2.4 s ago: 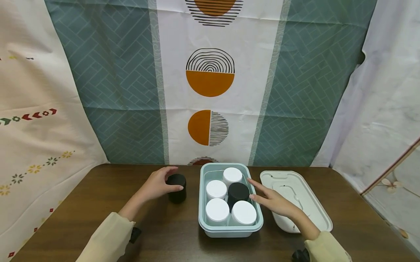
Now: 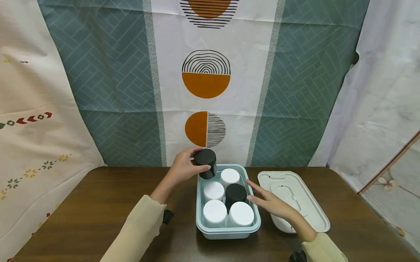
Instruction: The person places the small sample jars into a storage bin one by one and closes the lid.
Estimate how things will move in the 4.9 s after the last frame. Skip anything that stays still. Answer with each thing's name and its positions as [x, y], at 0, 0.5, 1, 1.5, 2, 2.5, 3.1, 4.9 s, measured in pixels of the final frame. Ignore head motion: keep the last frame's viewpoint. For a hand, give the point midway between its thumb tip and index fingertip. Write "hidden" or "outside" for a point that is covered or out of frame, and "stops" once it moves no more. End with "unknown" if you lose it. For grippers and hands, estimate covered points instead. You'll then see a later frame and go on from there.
small black jar: [206, 163] [210, 167] [210, 172] [211, 175] stops
left hand: [204, 158] [208, 163] [209, 171] [210, 172] [213, 174] [215, 174] [246, 181] [288, 214]

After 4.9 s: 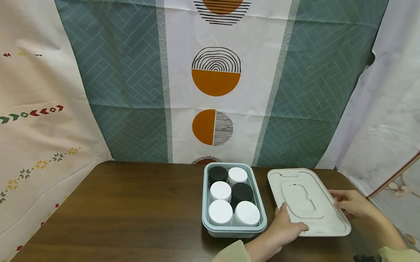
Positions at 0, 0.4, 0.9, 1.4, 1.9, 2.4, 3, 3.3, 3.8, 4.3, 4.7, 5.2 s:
white plastic bin lid: [306, 201] [306, 190] [287, 176] [254, 163] [238, 150] [239, 150] [235, 172] [234, 177] [232, 181] [231, 188] [233, 190] [234, 194]
left hand: [295, 216] [289, 201] [256, 180] [223, 162] [206, 157] [199, 153] [202, 164] [203, 165] [204, 176] [206, 183] [209, 185] [211, 187]
right hand: [331, 198] [330, 189] [310, 175] [280, 163] [267, 161] [269, 158] [264, 164] [262, 165] [253, 175] [251, 181] [251, 184] [252, 187]

